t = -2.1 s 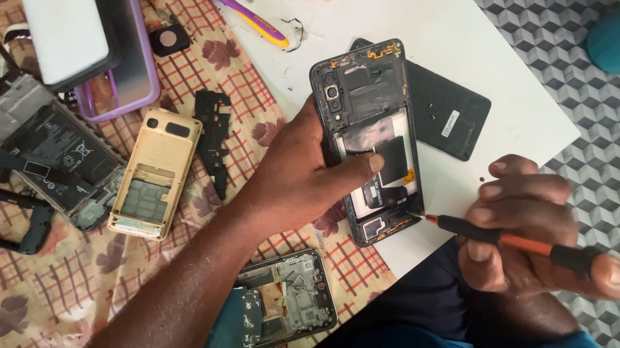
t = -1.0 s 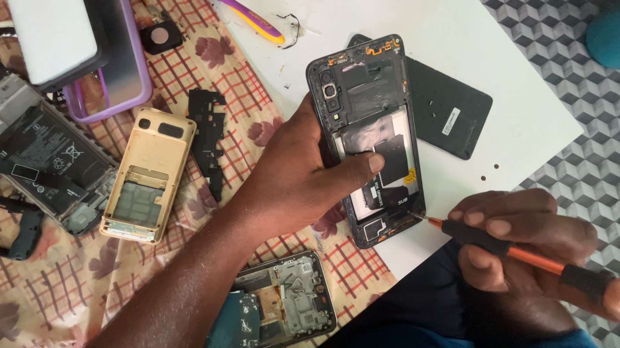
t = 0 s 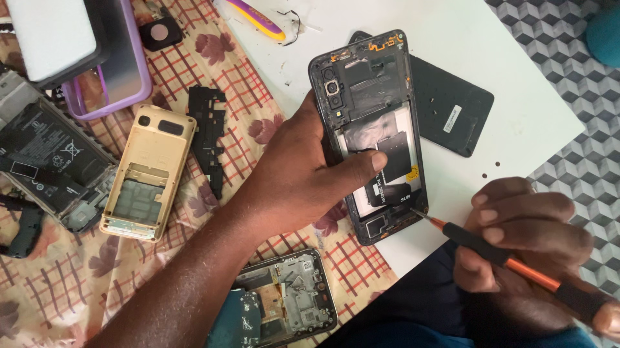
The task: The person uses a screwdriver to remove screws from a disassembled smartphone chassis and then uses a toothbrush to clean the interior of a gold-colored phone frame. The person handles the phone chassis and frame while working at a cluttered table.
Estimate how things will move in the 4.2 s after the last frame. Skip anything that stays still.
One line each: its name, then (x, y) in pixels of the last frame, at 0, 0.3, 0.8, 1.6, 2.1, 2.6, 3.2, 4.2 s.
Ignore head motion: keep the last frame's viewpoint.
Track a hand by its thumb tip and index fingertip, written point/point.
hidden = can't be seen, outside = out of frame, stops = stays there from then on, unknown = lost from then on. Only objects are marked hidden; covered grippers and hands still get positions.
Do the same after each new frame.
orange and black screwdriver: (512, 263) (512, 265) (508, 259) (514, 248) stops
right hand: (463, 256)/(515, 248) (464, 262)/(542, 271) (462, 250)/(581, 293) (464, 239)/(565, 238) (465, 240)/(600, 268) (467, 239)/(587, 265) (473, 247)/(497, 228) (470, 245)/(549, 237)

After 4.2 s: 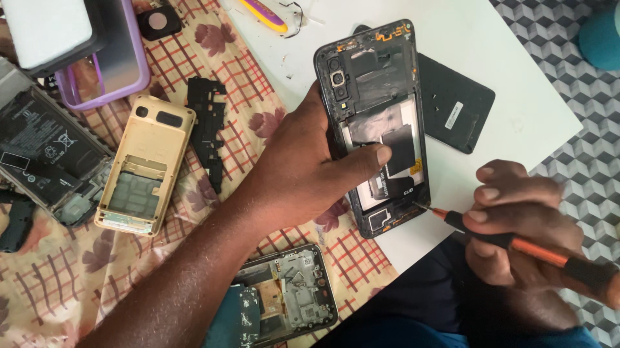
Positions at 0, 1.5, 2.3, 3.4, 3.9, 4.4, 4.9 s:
orange and black screwdriver: (518, 245) (518, 246) (520, 240) (519, 235) (517, 234) (516, 231) (523, 157)
left hand: (383, 154)/(368, 91) (383, 153)/(367, 92) (384, 153)/(368, 90) (384, 153)/(366, 91) (385, 154)/(367, 92) (382, 154)/(363, 94) (369, 158)/(355, 92)
right hand: (472, 243)/(555, 236) (470, 246)/(500, 220) (455, 244)/(487, 213) (471, 228)/(602, 252) (466, 230)/(604, 257) (472, 234)/(608, 247) (473, 179)/(478, 166)

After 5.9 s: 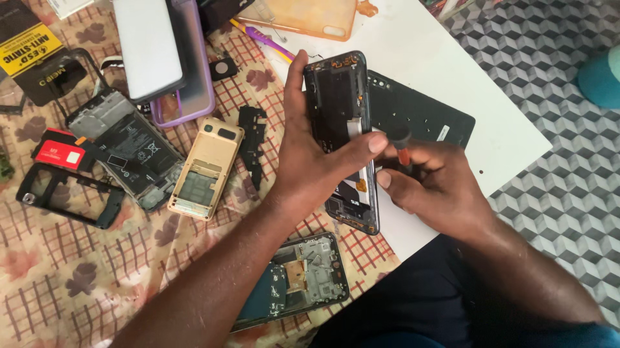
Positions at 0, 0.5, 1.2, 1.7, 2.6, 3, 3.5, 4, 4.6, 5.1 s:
black smartphone chassis: (343, 141) (350, 148) (355, 151) (359, 157) (362, 158) (363, 160) (358, 153) (346, 152) (351, 152) (358, 150)
orange and black screwdriver: (404, 157) (394, 157) (408, 69) (405, 72) (412, 74) (414, 73) (420, 69) (552, 72) (517, 153) (502, 159)
left hand: (378, 138)/(303, 55) (385, 154)/(319, 56) (389, 157)/(344, 57) (402, 162)/(348, 62) (402, 168)/(346, 66) (398, 171)/(344, 71) (378, 132)/(334, 62) (348, 118)/(324, 72) (333, 124)/(315, 86) (337, 126)/(316, 87)
right hand: (384, 179)/(377, 173) (382, 184)/(372, 175) (393, 92)/(368, 66) (401, 97)/(365, 73) (411, 105)/(371, 79) (413, 108)/(369, 79) (397, 88)/(378, 75) (532, 70)/(499, 88) (483, 153)/(491, 140) (475, 166)/(504, 148)

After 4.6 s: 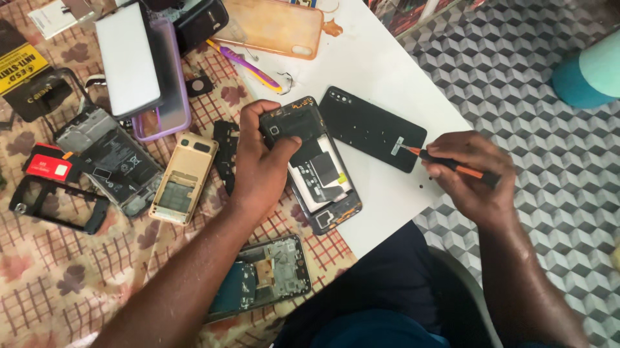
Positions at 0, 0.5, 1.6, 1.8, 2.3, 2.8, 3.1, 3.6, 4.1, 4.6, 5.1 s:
black smartphone chassis: (312, 165) (317, 163) (324, 161) stops
orange and black screwdriver: (453, 165) (442, 170) (437, 172) (438, 172) (438, 171) (441, 172) (441, 176) (439, 176) (440, 176) (442, 174) (464, 161)
left hand: (295, 141)/(278, 108) (299, 143)/(280, 108) (303, 143)/(290, 104) (304, 142)/(291, 102) (304, 144)/(290, 105) (296, 146)/(292, 108) (294, 146)/(293, 107) (292, 147)/(291, 108) (288, 142)/(294, 110) (269, 114)/(297, 113) (280, 116)/(296, 113)
right hand: (426, 165)/(433, 153) (422, 176)/(443, 161) (414, 178)/(427, 163) (414, 175)/(430, 163) (413, 173)/(431, 159) (415, 171)/(430, 158) (416, 176)/(436, 164) (415, 177)/(430, 165) (414, 175)/(430, 165) (420, 170)/(437, 162) (438, 161)/(449, 150)

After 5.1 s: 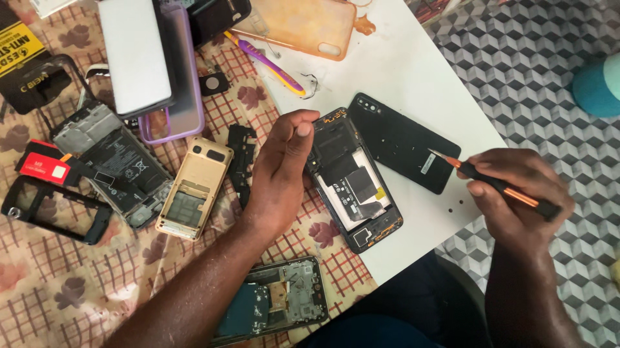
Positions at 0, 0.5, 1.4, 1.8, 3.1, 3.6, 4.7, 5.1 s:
black smartphone chassis: (351, 181) (347, 187) (345, 189) (346, 187) (521, 137) (614, 143) hidden hidden
orange and black screwdriver: (500, 185) (507, 154) (401, 107) (413, 118) (563, 242) hidden (505, 205) (488, 204)
left hand: (305, 127)/(318, 122) (328, 151)/(324, 124) (325, 150)/(323, 125) (325, 150)/(322, 125) (294, 128)/(299, 107) (299, 128)/(304, 114) (319, 131)/(315, 111) (328, 140)/(318, 114)
right hand: (470, 182)/(483, 172) (485, 156)/(535, 120) (387, 120)/(417, 84) (398, 133)/(413, 109) (526, 230)/(507, 231) outside/(592, 192) (486, 205)/(458, 168) (463, 213)/(443, 171)

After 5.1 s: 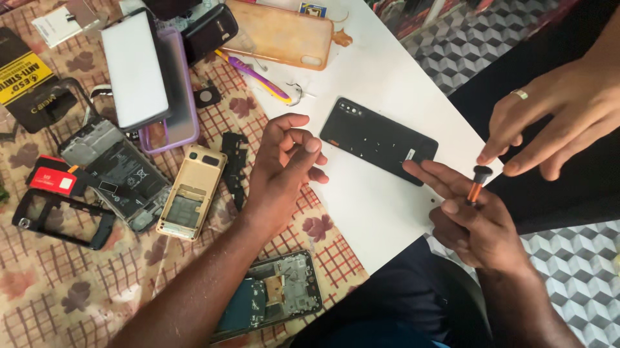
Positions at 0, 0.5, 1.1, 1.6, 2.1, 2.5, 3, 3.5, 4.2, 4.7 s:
orange and black screwdriver: (473, 196) (493, 189) hidden hidden hidden hidden hidden hidden hidden hidden
gold phone frame: (192, 192) (192, 192) (192, 192) (201, 200) (288, 198) (295, 183) (291, 183) (290, 179) (282, 188) (288, 192)
purple and yellow toothbrush: (254, 76) (254, 76) (254, 76) (254, 76) (254, 76) (254, 76) (254, 73) (387, 57) (363, 194) (356, 197)
left hand: (316, 143)/(307, 120) (320, 146)/(311, 120) (328, 148)/(327, 131) (216, 209)/(184, 160) (318, 214)/(293, 134) (306, 165)/(283, 127) (289, 165)/(282, 129) (299, 155)/(280, 128) (280, 170)/(276, 121) (298, 171)/(289, 135)
right hand: (450, 206)/(429, 167) (474, 201)/(453, 161) (435, 198)/(435, 170) (431, 208)/(432, 178) (434, 200)/(429, 182) (311, 115)/(310, 105) (268, 94)/(249, 64) (370, 82)/(376, 75) (367, 217)/(367, 186) (363, 221)/(361, 190)

